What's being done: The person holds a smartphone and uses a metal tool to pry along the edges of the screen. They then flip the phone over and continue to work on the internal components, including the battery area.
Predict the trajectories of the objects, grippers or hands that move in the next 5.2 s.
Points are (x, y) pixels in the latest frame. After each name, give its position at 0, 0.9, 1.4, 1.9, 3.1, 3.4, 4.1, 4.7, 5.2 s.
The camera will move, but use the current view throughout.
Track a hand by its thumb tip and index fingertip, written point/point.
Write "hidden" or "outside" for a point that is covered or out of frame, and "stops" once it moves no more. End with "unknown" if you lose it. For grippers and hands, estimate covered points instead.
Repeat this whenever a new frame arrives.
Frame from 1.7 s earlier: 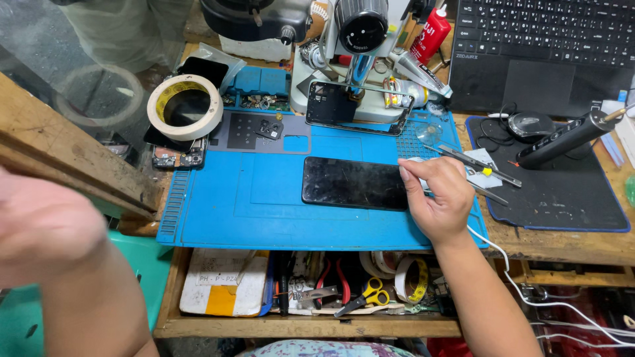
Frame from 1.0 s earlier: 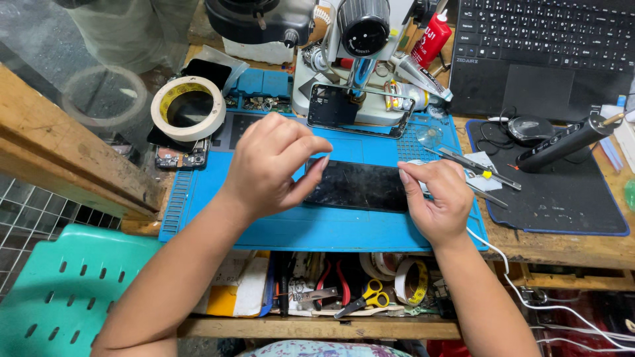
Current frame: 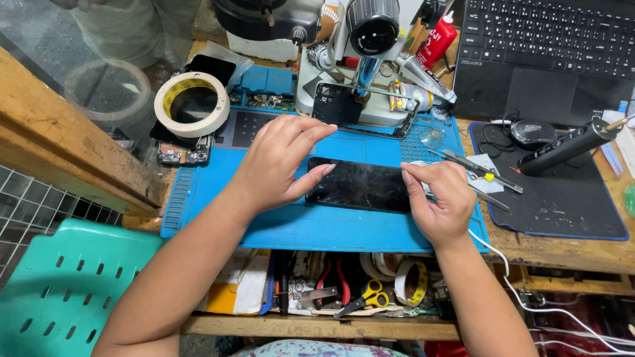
white charging cable: (494, 250) (494, 247) (493, 245) (493, 245) (482, 243) stops
left hand: (329, 170)/(331, 128) (329, 170)/(332, 131) (329, 171)/(333, 135) (330, 172)/(334, 136) (327, 169)/(332, 138) (332, 186)/(333, 154) (330, 205)/(325, 169) (326, 209)/(327, 167) (326, 211)/(329, 166)
right hand: (406, 173)/(406, 168) (404, 174)/(404, 168) (404, 173)/(404, 168) (403, 173)/(404, 169) outside/(633, 207) (416, 178)/(418, 164) (363, 214)/(370, 174) (361, 216)/(365, 175) (360, 215)/(365, 176)

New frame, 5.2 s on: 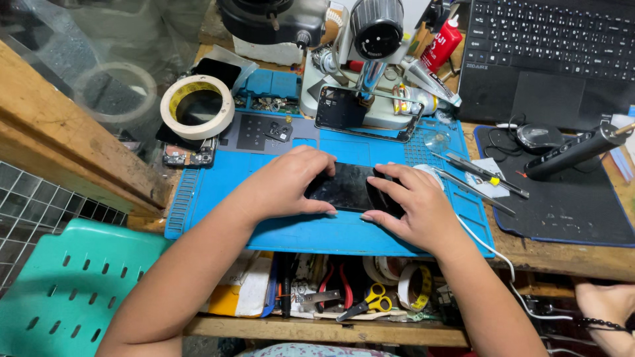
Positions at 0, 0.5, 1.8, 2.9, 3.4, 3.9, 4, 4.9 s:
black smartphone: (357, 188) (362, 190) (364, 191) (368, 224) (369, 227) stops
silver phone battery: hidden hidden hidden (368, 192) (368, 192) (372, 192) (374, 195) (372, 227)
curved metal tweezers: (475, 191) (475, 191) (413, 196) (422, 241) (414, 180) (404, 181) (412, 202) (409, 260)
left hand: (330, 215)/(334, 169) (331, 215)/(332, 173) (341, 206)/(331, 162) (327, 229)/(343, 208) (327, 233)/(331, 221) (325, 236)/(327, 225) (322, 234)/(326, 225) (322, 236)/(349, 229)
right hand: (365, 219)/(370, 179) (461, 169)/(461, 161) (378, 228)/(393, 169) (404, 243)/(398, 226) (393, 202)/(392, 170) (382, 198)/(384, 173) (394, 204)/(386, 188) (403, 269)/(377, 235)

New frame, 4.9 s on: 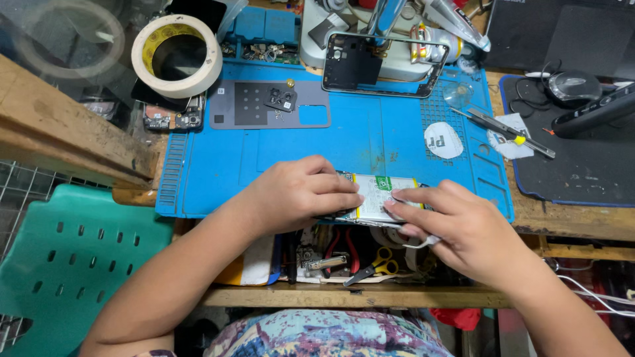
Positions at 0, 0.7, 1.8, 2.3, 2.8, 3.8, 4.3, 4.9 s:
curved metal tweezers: (433, 240) (453, 215) (396, 179) (427, 181) (488, 212) (482, 206) (484, 210) (488, 220)
white charging cable: (483, 213) (483, 213) (483, 213) (483, 213) (451, 205) (453, 203) (455, 204) (452, 210)
left hand: (327, 206)/(359, 199) (332, 202)/(356, 198) (331, 201)/(341, 182) (330, 203)/(348, 176) stops
right hand: (417, 241)/(390, 205) (416, 241)/(411, 198) (379, 183)/(355, 175) (416, 180)/(385, 163) (453, 213)/(448, 200) (464, 210)/(446, 200) (468, 212)/(451, 199) (454, 216)/(449, 201)

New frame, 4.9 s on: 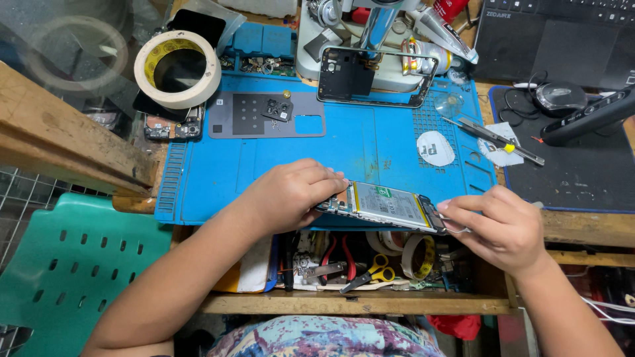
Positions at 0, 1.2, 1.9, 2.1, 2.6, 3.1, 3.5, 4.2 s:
curved metal tweezers: (481, 223) (446, 281) (382, 182) (381, 183) (382, 185) (380, 191) (380, 193) (461, 229)
white charging cable: (446, 214) (509, 275) (470, 278) stops
right hand: (449, 220)/(443, 205) (416, 295)/(407, 272) (371, 190)/(350, 180) (372, 191)/(351, 183) (373, 197)/(351, 184) (389, 190)/(352, 188) (390, 188)/(350, 185) (422, 245)/(422, 203)

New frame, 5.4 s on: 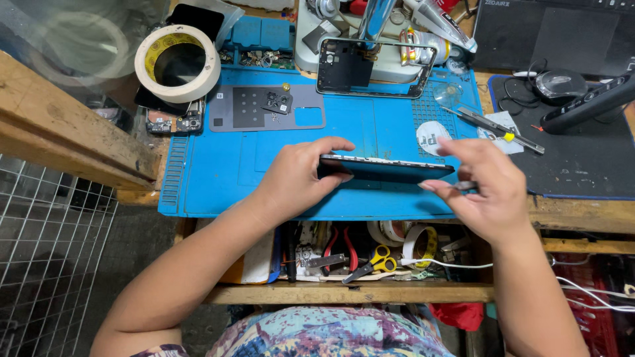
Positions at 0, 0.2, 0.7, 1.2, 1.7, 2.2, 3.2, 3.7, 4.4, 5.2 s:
black smartphone: (387, 169) (386, 168) (385, 170) (384, 170) (383, 171) (380, 170) (371, 171) (366, 170) (367, 171) (357, 169)
curved metal tweezers: (466, 185) (502, 155) (489, 158) (511, 172) stops
white charging cable: (468, 266) (468, 266) (468, 266) (509, 262) (509, 263) (508, 202) (465, 185) (467, 181) (462, 182) (558, 239)
left hand: (349, 179)/(352, 149) (346, 177)/(350, 144) (347, 179)/(352, 148) (345, 179)/(349, 151) (345, 180)/(351, 148) (339, 175)/(349, 148) (337, 178)/(346, 151) (332, 177)/(343, 152) (332, 179)/(344, 159) (321, 174)/(327, 163)
right hand: (426, 185)/(442, 145) (479, 169)/(491, 133) (494, 171)/(487, 155) (417, 265)/(411, 253) (420, 268)/(408, 256) (495, 201)/(502, 190) (449, 186)/(453, 176) (445, 183)/(450, 172) (444, 183)/(446, 174) (444, 190)/(446, 176)

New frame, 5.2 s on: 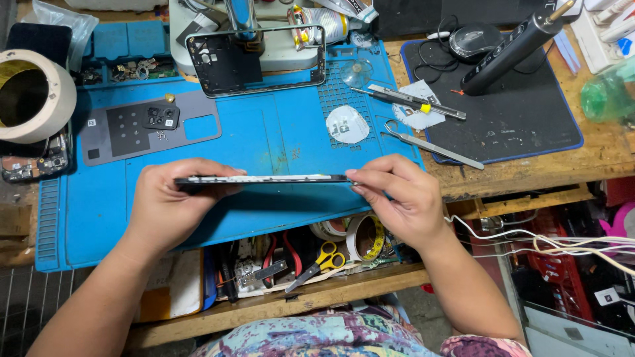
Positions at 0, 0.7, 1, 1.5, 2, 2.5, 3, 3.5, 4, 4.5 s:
black smartphone: (263, 180) (257, 200) (259, 194) (264, 188) (268, 188) (276, 182) (281, 185) (282, 182) (285, 181) (292, 182)
silver phone battery: hidden (273, 197) (275, 190) (281, 186) hidden hidden hidden hidden hidden hidden
white charging cable: (464, 224) (467, 219) (466, 219) (467, 224) (463, 225) (457, 225) (452, 227) (450, 228) (451, 229) (472, 243)
left hand: (230, 191)/(234, 178) (223, 195)/(230, 187) (222, 193)/(231, 184) (226, 190)/(236, 180) (228, 193)/(244, 179) (242, 193)/(244, 179) (253, 205)/(252, 189) (256, 202)/(251, 182) (256, 202)/(253, 184) (263, 200)/(259, 184)
right hand: (357, 186)/(353, 173) (356, 203)/(356, 187) (354, 199)/(352, 184) (353, 196)/(347, 182) (356, 189)/(346, 179) (346, 189)/(343, 160) (343, 188)/(342, 153) (344, 184)/(345, 148) (344, 184)/(345, 149) (362, 176)/(364, 143)

